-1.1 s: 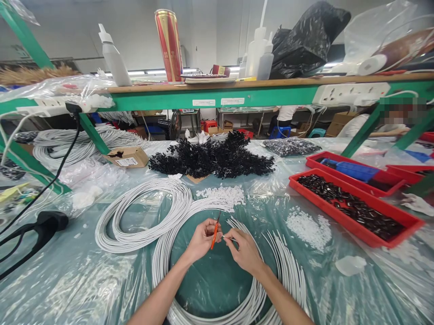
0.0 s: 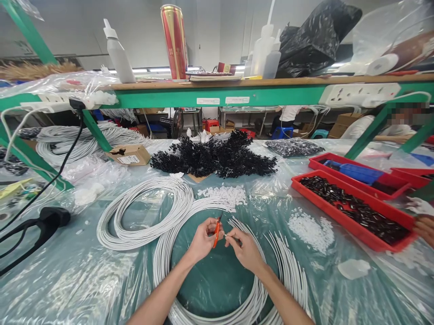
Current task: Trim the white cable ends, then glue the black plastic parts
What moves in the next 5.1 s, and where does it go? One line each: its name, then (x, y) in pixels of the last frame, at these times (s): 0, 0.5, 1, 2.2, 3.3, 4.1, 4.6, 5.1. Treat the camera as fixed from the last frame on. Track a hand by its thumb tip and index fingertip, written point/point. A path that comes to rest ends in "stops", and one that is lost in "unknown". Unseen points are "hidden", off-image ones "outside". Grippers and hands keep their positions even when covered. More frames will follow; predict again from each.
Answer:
orange-handled snips: (217, 233) (211, 223) (207, 223) (211, 224) (220, 241) stops
white cable: (234, 239) (242, 231) (246, 227) hidden hidden hidden hidden hidden
white cable: hidden hidden hidden (253, 226) (240, 235) (243, 237) stops
left hand: (227, 231)/(221, 228) (213, 226)/(212, 223) (205, 226)/(207, 223) (213, 226)/(211, 224) (229, 240)/(221, 240) (229, 242)/(222, 241) stops
right hand: (227, 234)/(228, 245) (237, 224)/(235, 230) (243, 221)/(241, 222) (247, 221)/(249, 225) (233, 228)/(231, 237) (232, 230)/(234, 243) (235, 232)/(232, 238) (234, 231)/(234, 243)

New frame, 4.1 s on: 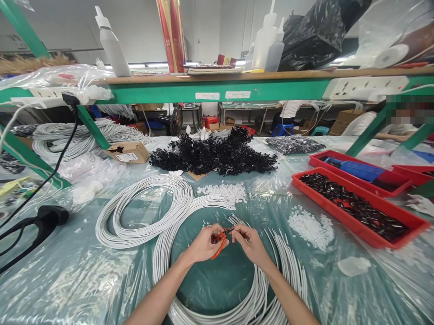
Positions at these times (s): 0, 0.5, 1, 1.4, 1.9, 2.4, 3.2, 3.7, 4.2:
left hand: (229, 240)/(222, 240) (231, 242)/(221, 241) (228, 242)/(221, 241) (231, 243)/(222, 242) (230, 240)/(221, 240) (232, 243)/(222, 242) (230, 240)/(222, 238) (224, 232)/(219, 232) (227, 233)/(221, 228)
right hand: (232, 228)/(234, 242) (236, 231)/(232, 237) (234, 230)/(234, 242) (235, 231)/(235, 240) (235, 227)/(233, 236) (235, 231)/(234, 237) (236, 228)/(232, 233) (236, 226)/(232, 231) (229, 233)/(227, 239)

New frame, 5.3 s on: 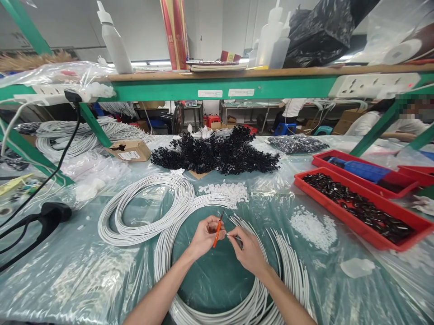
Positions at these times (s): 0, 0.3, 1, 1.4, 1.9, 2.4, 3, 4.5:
orange-handled snips: (218, 231) (218, 231) (206, 221) (207, 221) (206, 222) (208, 221) (212, 225) (222, 239)
white cable: (236, 239) (237, 238) (250, 226) (249, 226) hidden hidden hidden hidden
white cable: hidden hidden hidden hidden hidden (269, 232) (245, 226) (244, 236)
left hand: (231, 234)/(221, 226) (229, 230)/(221, 225) (209, 223)/(208, 220) (209, 223)/(207, 222) (209, 223)/(207, 221) (209, 224)/(208, 222) (217, 224)/(213, 225) (227, 241)/(224, 240)
right hand: (230, 234)/(229, 240) (230, 233)/(230, 240) (245, 220)/(244, 225) (245, 220)/(242, 224) (250, 215)/(246, 219) (267, 230)/(269, 232) (238, 217)/(238, 222) (234, 229)/(236, 241)

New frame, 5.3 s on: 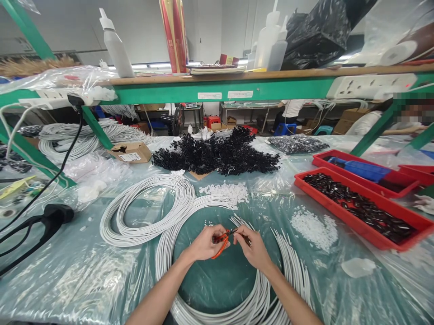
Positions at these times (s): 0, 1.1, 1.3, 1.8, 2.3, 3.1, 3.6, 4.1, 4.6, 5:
orange-handled snips: (223, 241) (224, 241) (224, 241) (224, 238) (220, 237) (218, 239) (218, 237) (218, 237) (217, 235) (213, 227)
white cable: (244, 238) (245, 239) (245, 239) (246, 236) (240, 239) (237, 244) stops
left hand: (228, 242)/(226, 242) (231, 245)/(225, 244) (230, 244)/(224, 242) (228, 240)/(224, 240) (229, 235)/(225, 231) (233, 246)/(224, 237) (233, 242)/(224, 234) (233, 240)/(224, 233) (232, 238)/(225, 234) (223, 227)/(215, 224)
right hand: (235, 231)/(236, 243) (239, 232)/(237, 241) (239, 232)/(236, 239) (240, 229)/(235, 238) (233, 234)/(232, 243) (232, 240)/(232, 250) (230, 237)/(232, 249) stops

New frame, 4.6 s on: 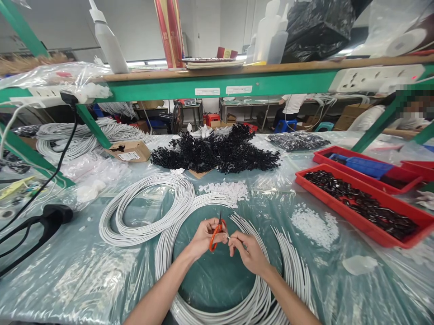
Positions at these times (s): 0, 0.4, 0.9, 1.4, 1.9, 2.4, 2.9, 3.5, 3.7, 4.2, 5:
orange-handled snips: (216, 235) (212, 226) (206, 221) (208, 220) (209, 221) (210, 222) (216, 228) (223, 239) (224, 240) stops
white cable: (237, 241) (236, 240) (248, 227) hidden hidden hidden hidden hidden hidden hidden hidden
white cable: hidden hidden hidden hidden (274, 229) (268, 222) (253, 226) (245, 234) (245, 235) stops
left hand: (231, 237)/(224, 233) (223, 226)/(215, 223) (210, 221)/(207, 221) (211, 219)/(207, 221) (212, 221)/(209, 222) (214, 221)/(209, 223) (222, 227)/(215, 228) (231, 240)/(222, 238) (231, 241)/(223, 240) (231, 242)/(223, 241) (232, 245)/(225, 242)
right hand: (231, 235)/(230, 248) (229, 235)/(229, 247) (243, 222)/(240, 225) (270, 224)/(271, 229) (273, 230)/(274, 231) (263, 219)/(264, 220) (246, 219)/(245, 225) (237, 227)/(235, 235) (236, 229)/(235, 239) (235, 230)/(238, 242) (235, 232)/(235, 243)

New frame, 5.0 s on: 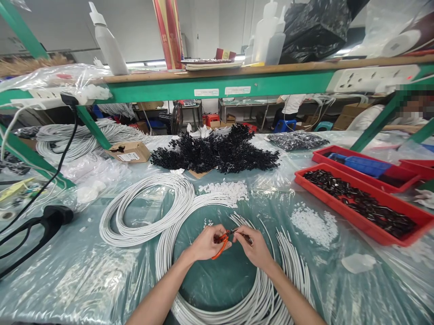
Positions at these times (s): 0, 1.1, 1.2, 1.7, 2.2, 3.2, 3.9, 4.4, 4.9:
orange-handled snips: (223, 242) (224, 242) (224, 242) (223, 242) (220, 235) (218, 232) (207, 220) (206, 219) (215, 227)
white cable: (266, 229) (266, 229) (266, 229) (266, 229) (266, 229) (266, 229) (265, 227) (265, 226) (244, 227)
left hand: (232, 244)/(225, 241) (232, 247)/(224, 243) (232, 247)/(224, 243) (234, 248)/(223, 242) (231, 233)/(225, 229) (231, 235)/(223, 228) (212, 220)/(208, 219) (210, 219)/(207, 219) (222, 225)/(216, 225)
right hand: (235, 231)/(235, 242) (239, 234)/(240, 246) (239, 234)/(240, 246) (236, 231)/(236, 242) (231, 235)/(233, 245) (229, 236)/(231, 248) (261, 219)/(257, 214) (263, 224)/(265, 226) (240, 222)/(238, 226)

